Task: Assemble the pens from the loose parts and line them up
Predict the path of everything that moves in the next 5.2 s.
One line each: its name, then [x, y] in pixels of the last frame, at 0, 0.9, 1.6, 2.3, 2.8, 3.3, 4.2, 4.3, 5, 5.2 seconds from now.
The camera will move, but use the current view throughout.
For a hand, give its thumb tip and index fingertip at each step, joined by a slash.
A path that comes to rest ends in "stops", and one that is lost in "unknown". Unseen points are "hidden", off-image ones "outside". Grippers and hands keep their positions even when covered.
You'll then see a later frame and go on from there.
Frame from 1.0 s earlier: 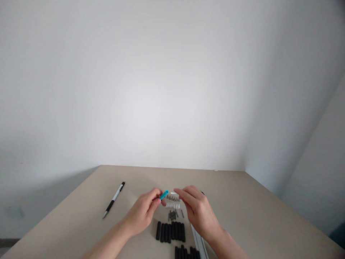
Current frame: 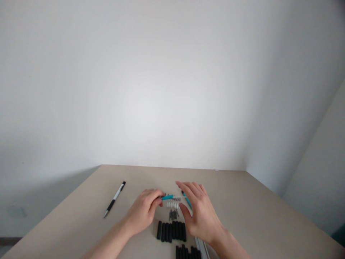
teal pen barrel with black top: [165, 198] [166, 206] hidden hidden hidden hidden [158, 204] hidden hidden hidden
white ink refill: [179, 197] [171, 206] [168, 200] [168, 205] [168, 205] hidden hidden hidden hidden hidden
left hand: [161, 198]/[164, 205] [165, 207]/[172, 209] [163, 200]/[162, 212] [163, 204]/[161, 215] [163, 203]/[161, 215] [165, 206]/[166, 215] [165, 201]/[164, 210] [164, 201]/[163, 211] stops
right hand: [184, 203]/[176, 185] [175, 204]/[179, 218] [189, 210]/[188, 214] [180, 202]/[176, 207] [180, 204]/[177, 208] [179, 202]/[175, 207] [188, 200]/[180, 202] [190, 200]/[180, 202] [187, 201]/[177, 204] [186, 202]/[179, 207]

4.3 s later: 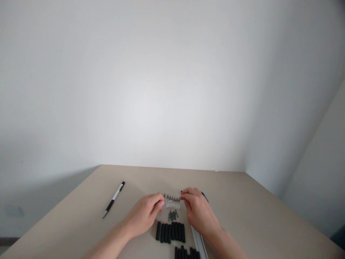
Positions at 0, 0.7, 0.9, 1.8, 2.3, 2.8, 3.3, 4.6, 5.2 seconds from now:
black plastic pen tube: hidden hidden hidden hidden hidden hidden hidden [185, 209] [172, 208]
left hand: [164, 201]/[162, 211] [164, 201]/[163, 211] [162, 203]/[162, 211] [158, 198]/[157, 208] [157, 196]/[155, 206] [159, 197]/[155, 209] [163, 204]/[162, 212] [166, 207]/[164, 216] [169, 210]/[171, 215]
right hand: [189, 200]/[179, 202] [186, 202]/[176, 204] [185, 202]/[178, 207] [187, 209]/[185, 210] [191, 223]/[185, 219] [215, 248]/[208, 255] [207, 257]/outside [185, 213]/[181, 212] [175, 210]/[173, 210]

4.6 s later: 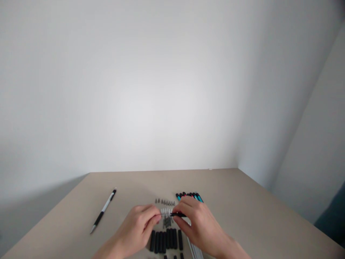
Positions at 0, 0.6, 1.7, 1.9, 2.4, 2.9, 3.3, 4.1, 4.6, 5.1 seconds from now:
teal pen barrel with black top: hidden hidden hidden [160, 209] [161, 207] [161, 204] [162, 203] [162, 203] [157, 195] [159, 199]
black plastic pen tube: [178, 214] [165, 215] [169, 205] [166, 208] [169, 208] [168, 205] [168, 203] [167, 202] [165, 192] [166, 196]
black rubber grip: [181, 240] [181, 240] [181, 240] [181, 240] [181, 240] [181, 240] [181, 240] [181, 240] [181, 240] [178, 227]
left hand: [158, 214]/[157, 225] [161, 218]/[164, 222] [165, 206]/[167, 213] [165, 209]/[170, 204] [165, 208]/[166, 216] [163, 206]/[169, 210] [161, 202]/[166, 204] [159, 202]/[163, 206] [154, 198]/[159, 200] [157, 200]/[160, 207]
right hand: [178, 219]/[174, 218] [168, 217]/[165, 217] [174, 207]/[170, 205] [173, 206]/[170, 211] [172, 209]/[170, 212] [171, 205]/[169, 212] [173, 202]/[175, 215] [173, 202]/[177, 216] [183, 230]/[178, 220] [183, 236]/[177, 223]

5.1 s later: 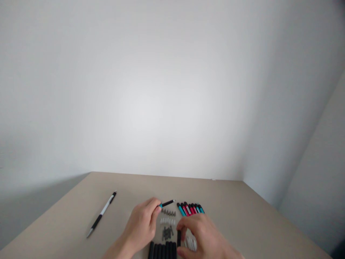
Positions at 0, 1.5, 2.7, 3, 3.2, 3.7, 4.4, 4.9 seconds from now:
teal pen barrel with black top: [160, 206] [162, 213] hidden hidden hidden hidden hidden hidden
black plastic pen tube: [168, 203] [170, 212] hidden hidden hidden hidden hidden hidden
black rubber grip: [179, 239] [183, 212] [168, 206] [164, 203] [165, 202] [164, 203] [164, 205] [165, 207]
left hand: [159, 206]/[161, 214] [162, 212]/[160, 225] [165, 207]/[167, 210] [163, 205]/[164, 206] [163, 205]/[165, 208] [161, 204]/[161, 214] [160, 204]/[159, 217] [161, 206]/[159, 220]
right hand: [184, 251]/[178, 234] [186, 216]/[182, 215] [183, 212]/[180, 216] [183, 219]/[179, 222] [183, 220]/[179, 223] [182, 222]/[178, 226] [181, 218]/[172, 222] [180, 219]/[176, 224]

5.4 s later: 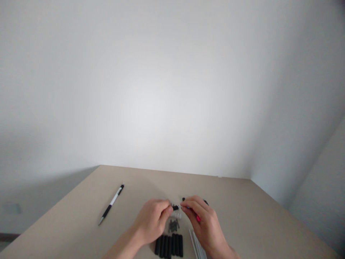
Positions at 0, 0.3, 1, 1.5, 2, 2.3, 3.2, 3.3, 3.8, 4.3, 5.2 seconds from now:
teal pen barrel with black top: hidden hidden hidden hidden [169, 194] [171, 197] [167, 197] [168, 198] [167, 198] [166, 196] [155, 195]
black rubber grip: [175, 208] [176, 209] [176, 211] [178, 210] [185, 200] [185, 202] [183, 201] [184, 203] [181, 207] [178, 204] [150, 220]
silver cone pen tip: [181, 207] [180, 209] hidden hidden hidden hidden hidden hidden hidden hidden [148, 234]
left hand: [171, 207]/[167, 221] [172, 207]/[166, 222] [173, 212]/[170, 223] [173, 210]/[176, 212] [158, 187]/[156, 190] [163, 191]/[161, 198] [163, 187]/[161, 192] [163, 187]/[161, 191] [164, 190]/[162, 194] unknown
right hand: [185, 208]/[181, 209] [182, 210]/[178, 210] [182, 210]/[183, 221] [185, 208]/[188, 224] [194, 203]/[194, 218] [191, 203]/[190, 213] [190, 203]/[193, 216] [190, 203]/[194, 219] [187, 204]/[194, 224] [184, 206]/[189, 224] [180, 211]/[185, 230]

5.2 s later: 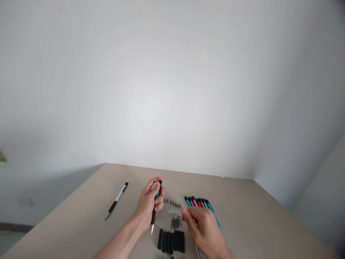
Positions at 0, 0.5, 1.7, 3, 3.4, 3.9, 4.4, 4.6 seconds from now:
teal pen barrel with black top: [158, 194] [154, 192] [133, 192] [128, 188] [128, 188] [123, 196] stops
black rubber grip: [154, 217] [154, 212] hidden hidden hidden [115, 210] stops
silver cone pen tip: [152, 229] [154, 222] hidden hidden hidden [111, 219] stops
teal pen barrel with black top: [213, 213] [213, 213] [213, 213] [213, 213] [215, 208] [210, 197] [183, 208] [181, 210]
left hand: [162, 182]/[161, 180] [159, 179]/[159, 180] [124, 195]/[126, 197] [121, 194]/[122, 193] [121, 195]/[122, 192] [160, 192]/[163, 183] [170, 202]/[172, 209] [172, 206]/[172, 211]
right hand: [183, 209]/[187, 227] [186, 207]/[190, 225] [194, 202]/[203, 220] [220, 205]/[215, 206] [213, 205]/[213, 210] [207, 197]/[205, 201] [184, 208]/[181, 209] [183, 208]/[180, 209]

